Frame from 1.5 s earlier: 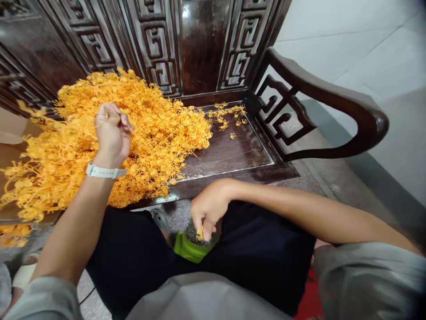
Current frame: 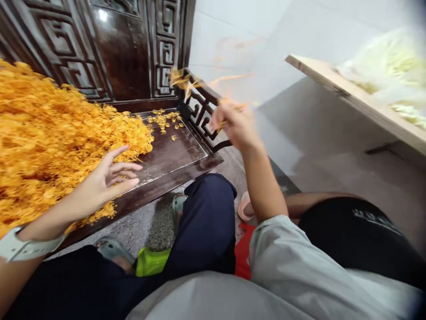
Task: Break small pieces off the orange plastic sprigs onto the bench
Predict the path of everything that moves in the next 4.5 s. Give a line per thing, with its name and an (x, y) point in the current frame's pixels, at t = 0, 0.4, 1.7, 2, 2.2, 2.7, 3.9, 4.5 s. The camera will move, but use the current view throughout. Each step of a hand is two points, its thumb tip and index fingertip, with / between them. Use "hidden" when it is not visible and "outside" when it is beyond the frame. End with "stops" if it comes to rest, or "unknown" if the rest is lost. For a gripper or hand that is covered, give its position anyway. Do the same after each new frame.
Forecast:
large heap of orange plastic sprigs: (53, 147) (53, 147) outside outside outside outside outside outside
bunch of bare orange plastic stems: (216, 93) (271, 136) hidden hidden hidden hidden hidden hidden
small orange plastic floret: hidden hidden (99, 180) (99, 180) (99, 180) (99, 180) (150, 136) hidden
left hand: (135, 179)/(128, 149) (129, 177)/(132, 163) (105, 192)/(107, 195) (71, 204)/(74, 207) (67, 207)/(69, 207) (82, 193)/(81, 195) (86, 141)/(82, 140) outside/(5, 114)
right hand: (223, 100)/(219, 123) (259, 137)/(261, 143) unknown

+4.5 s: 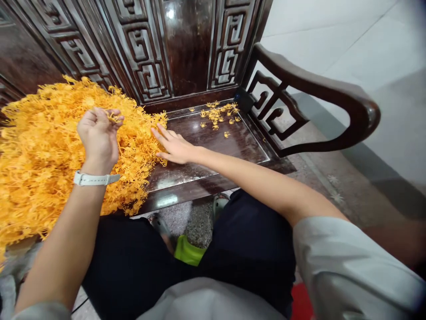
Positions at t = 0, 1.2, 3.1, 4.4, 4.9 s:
bushy orange plastic sprig: hidden hidden hidden (162, 132) (191, 144)
left hand: (103, 105)/(105, 116) (78, 96)/(85, 107) (152, 133)/(129, 114) (158, 125)/(129, 109) (161, 145)/(169, 139)
right hand: (160, 153)/(152, 129) (149, 141)/(155, 140) unknown

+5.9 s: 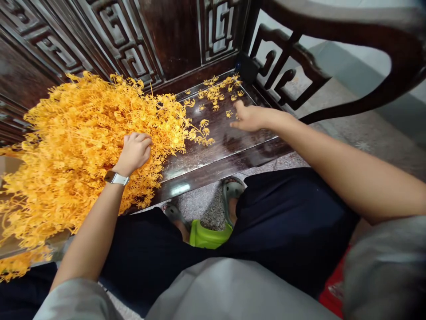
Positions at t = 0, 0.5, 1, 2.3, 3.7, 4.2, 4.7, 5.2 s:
bushy orange plastic sprig: (190, 128) (190, 128) (171, 151) (173, 153) hidden hidden hidden hidden
long orange plastic sprig: hidden hidden hidden (150, 113) hidden hidden (157, 86) (137, 118)
left hand: (150, 147)/(156, 149) (156, 138)/(156, 138) (150, 122)/(153, 125) (152, 122)/(146, 114) unknown
right hand: (229, 130)/(230, 117) (179, 112)/(175, 102) (164, 126)/(161, 125) (160, 121)/(165, 112) (161, 140)/(165, 120) (127, 149)/(128, 127) (177, 130)/(172, 114) (173, 133)/(166, 115)

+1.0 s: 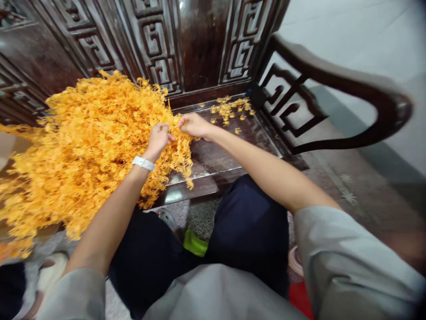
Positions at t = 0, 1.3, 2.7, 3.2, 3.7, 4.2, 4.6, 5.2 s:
long orange plastic sprig: hidden (174, 118) hidden hidden (194, 96) (169, 120) (161, 106) (139, 124)
left hand: (168, 125)/(170, 129) (173, 126)/(168, 118) unknown
right hand: (181, 131)/(178, 130) (184, 126)/(190, 119) (174, 144)/(180, 126) (141, 147)/(144, 126) (190, 137)/(187, 122) (185, 140)/(180, 122) (151, 141)/(143, 126) (175, 137)/(168, 123)

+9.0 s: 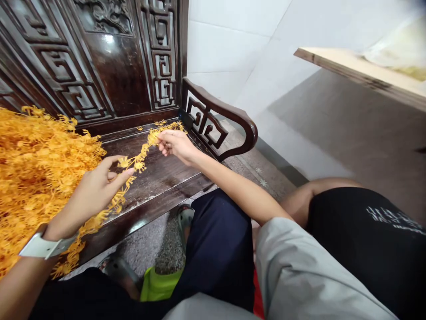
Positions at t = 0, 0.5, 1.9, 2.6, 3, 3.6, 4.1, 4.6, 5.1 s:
long orange plastic sprig: (133, 165) (131, 178) (142, 183) (153, 207) (136, 191) (146, 187) (141, 188) (162, 219) (141, 195)
left hand: (131, 174)/(125, 165) (125, 177)/(124, 175) (139, 190)/(131, 207) (146, 211)/(139, 219) (131, 196)/(124, 203) (139, 198)/(132, 206) (139, 196)/(132, 208) (150, 222)/(144, 236) (130, 201)/(124, 209)
right hand: (152, 131)/(159, 141) (152, 137)/(155, 147) (155, 140)/(158, 143) (171, 141)/(173, 134) (153, 146)/(158, 156) (150, 151)/(156, 155) (143, 151)/(149, 156) (160, 140)/(162, 142) (160, 141)/(162, 139)

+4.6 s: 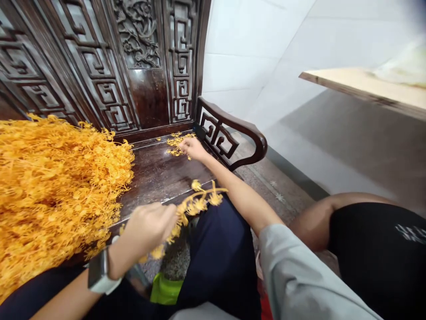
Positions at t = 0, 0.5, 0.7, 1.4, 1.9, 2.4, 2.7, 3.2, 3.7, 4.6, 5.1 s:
long orange plastic sprig: (181, 212) (162, 192) (159, 189) (158, 189) (172, 203) (170, 201) (163, 187) (167, 184) (166, 185) (160, 181) (185, 203)
left hand: (172, 212)/(166, 224) (154, 196)/(149, 203) (150, 191)/(147, 194) (156, 190)/(147, 198) (171, 207)/(158, 222) (168, 202)/(157, 211) (165, 188)/(156, 198) (170, 185)/(164, 193) (166, 193)/(159, 202) (159, 185)/(157, 193) (180, 207)/(177, 212)
right hand: (179, 147)/(181, 150) (178, 149)/(180, 147) (164, 153)/(166, 165) (163, 155)/(172, 162) (189, 160)/(191, 164) (192, 150)/(192, 150) (180, 147)/(178, 165) (172, 150)/(179, 158) (191, 171)/(192, 170) (164, 164)/(172, 165) (190, 164)/(191, 162)

